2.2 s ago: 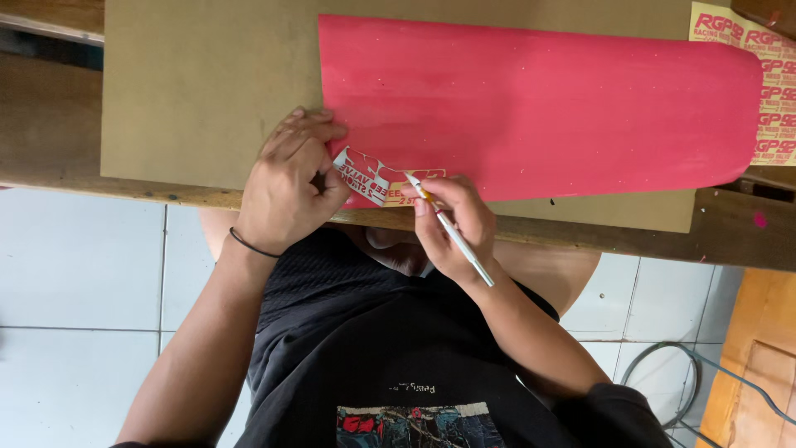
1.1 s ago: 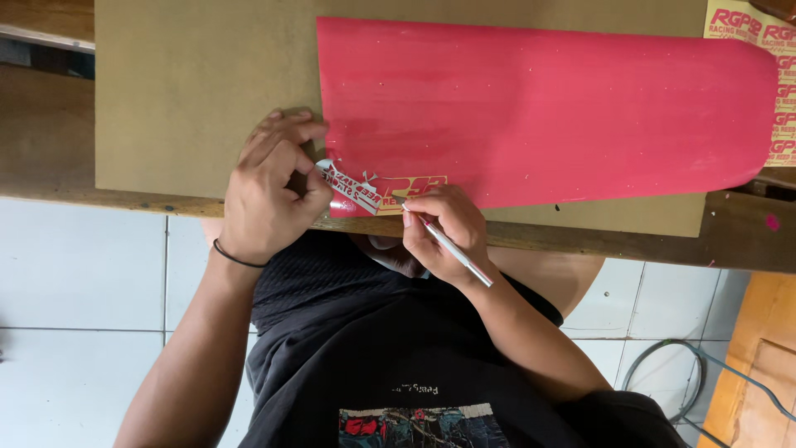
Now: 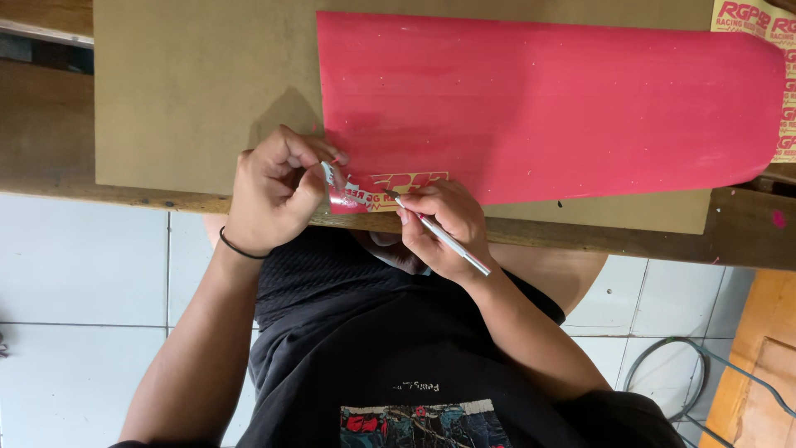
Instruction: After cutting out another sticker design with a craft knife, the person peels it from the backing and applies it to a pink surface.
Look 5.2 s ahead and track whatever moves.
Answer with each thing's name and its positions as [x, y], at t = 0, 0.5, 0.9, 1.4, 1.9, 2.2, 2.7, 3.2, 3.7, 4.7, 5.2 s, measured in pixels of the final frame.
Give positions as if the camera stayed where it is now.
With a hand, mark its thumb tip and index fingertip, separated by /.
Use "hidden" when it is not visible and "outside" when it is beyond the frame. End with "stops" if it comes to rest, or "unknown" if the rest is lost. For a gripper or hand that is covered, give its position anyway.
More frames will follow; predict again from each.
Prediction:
silver craft knife: [442, 234] [437, 232] [431, 225] [430, 229] [426, 230] [444, 234] [428, 231] [430, 232] [435, 235] [420, 228] [415, 228]
white-backed vinyl strip with letter cutouts: [345, 187] [343, 185] [338, 180] [333, 179] [331, 175] [327, 174] [328, 176] [321, 176] [315, 173] [303, 171] [298, 168]
left hand: [322, 173]/[317, 182] [315, 174]/[310, 181] [309, 174]/[307, 178] [301, 171]/[295, 180] [305, 167]/[299, 176] [299, 160]/[295, 170] [292, 157]/[290, 172] [283, 160]/[276, 169] [271, 158]/[263, 167] [245, 153]/[244, 158] [241, 154]/[243, 157]
right hand: [404, 217]/[405, 209] [401, 214]/[399, 208] [399, 213]/[396, 201] [398, 213]/[395, 204] [388, 221]/[385, 212] [401, 222]/[399, 211] [396, 221]/[389, 212] [395, 221]/[390, 211] [396, 217]/[399, 202] [381, 218]/[383, 215] [375, 221]/[373, 217]

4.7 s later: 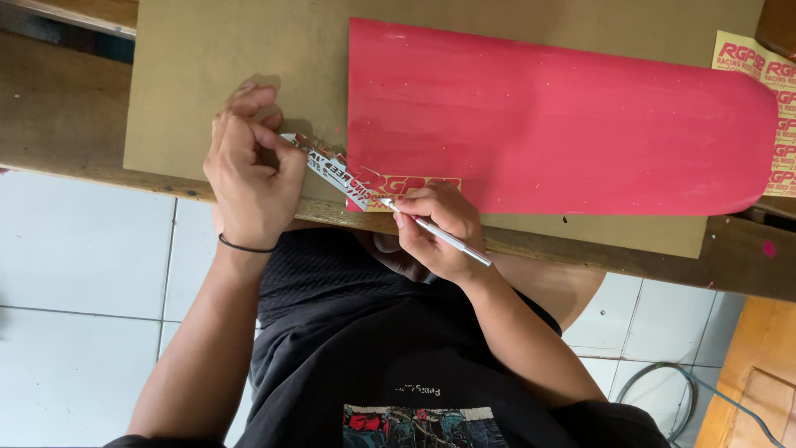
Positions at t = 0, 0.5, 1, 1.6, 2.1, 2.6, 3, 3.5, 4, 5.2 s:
white-backed vinyl strip with letter cutouts: [330, 169] [325, 166] [322, 166] [317, 166] [313, 165] [304, 156] [293, 148] [277, 139] outside hidden
left hand: [276, 148]/[276, 152] [272, 149]/[275, 152] [268, 145]/[268, 150] [261, 146]/[264, 152] [256, 143]/[257, 148] [246, 132]/[244, 143] [234, 124]/[236, 132] [212, 117]/[207, 120] outside outside
right hand: [399, 220]/[401, 217] [392, 222]/[392, 218] [395, 221]/[396, 218] [393, 221]/[393, 217] [390, 219]/[391, 216] [386, 223]/[384, 216] [385, 223]/[382, 216] [388, 225]/[386, 212] [395, 220]/[392, 211] [398, 220]/[392, 216]

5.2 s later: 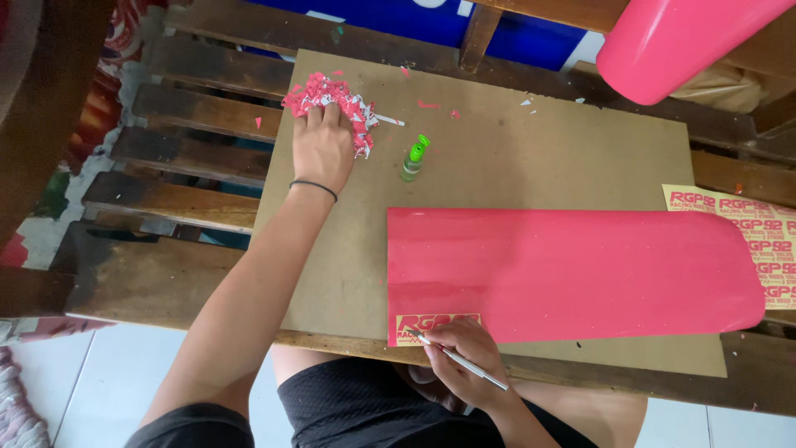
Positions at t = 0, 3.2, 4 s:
silver craft knife: [459, 358] [491, 349] [517, 301]
right hand: [431, 350]/[426, 347] [463, 333]/[462, 311] [493, 291]/[500, 267]

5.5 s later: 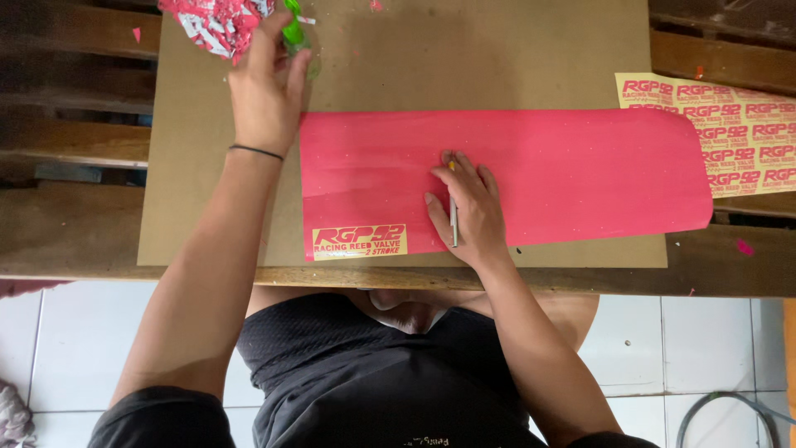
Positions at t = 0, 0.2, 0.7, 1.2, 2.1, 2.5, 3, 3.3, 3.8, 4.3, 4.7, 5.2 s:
silver craft knife: [454, 212] [453, 211] [452, 213] [451, 214] [452, 213] [451, 214] [450, 213] [450, 210] [469, 207] [452, 255] [442, 261] [437, 255]
small green bottle: [296, 37] [306, 45] [309, 65] stops
left hand: [301, 61]/[286, 20] [317, 75]/[302, 32] [393, 264]/[344, 205] [385, 246]/[328, 195] [443, 260]/[407, 202] [393, 241]/[336, 189] [377, 241]/[320, 201] [442, 265]/[409, 212] [383, 254]/[334, 207] [412, 270]/[396, 219] [404, 265]/[394, 231] [399, 253]/[389, 226]
right hand: [431, 199]/[434, 180] [432, 201]/[434, 179] [432, 203]/[435, 182] [431, 204]/[434, 181] [433, 202]/[433, 179] [432, 203]/[433, 181] [433, 196]/[433, 177] [434, 196]/[432, 177] [447, 189]/[442, 170] [424, 242]/[426, 233] [419, 249]/[417, 245] [415, 246]/[411, 240]

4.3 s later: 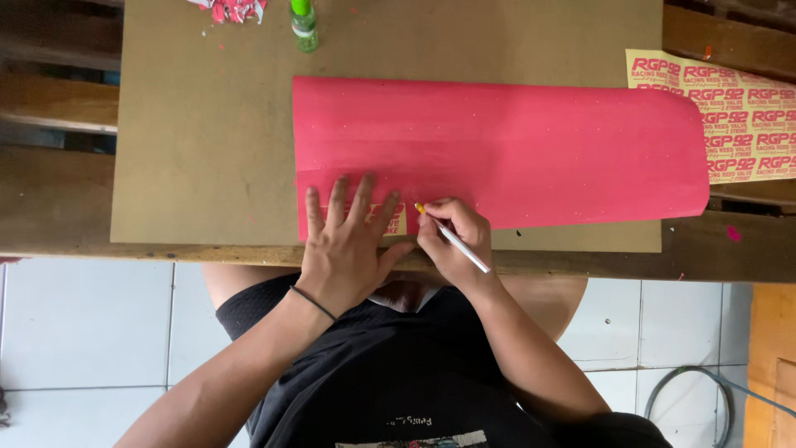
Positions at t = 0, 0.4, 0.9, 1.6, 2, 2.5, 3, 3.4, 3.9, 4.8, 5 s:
silver craft knife: [453, 238] [444, 244] [440, 238] [441, 236] [441, 236] [437, 230] [433, 231] [431, 230] [434, 237] stops
white-backed vinyl strip with letter cutouts: hidden hidden [400, 197] [398, 185] [389, 182] [388, 194] stops
left hand: [412, 252]/[396, 199] [404, 247]/[393, 211] [398, 235]/[388, 207] [388, 195]/[383, 200] [376, 191]/[369, 197] [377, 197]/[367, 201] [366, 192]/[358, 195] [368, 192]/[359, 195] [371, 193]/[361, 196] [376, 195]/[365, 197] [378, 196]/[365, 198]
right hand: [424, 223]/[427, 214] [419, 231]/[417, 227] [416, 228]/[412, 222] [415, 227]/[415, 219] [413, 226]/[414, 219] [412, 217]/[416, 206] [411, 218]/[412, 211] [404, 218]/[403, 208] [403, 229]/[404, 222] stops

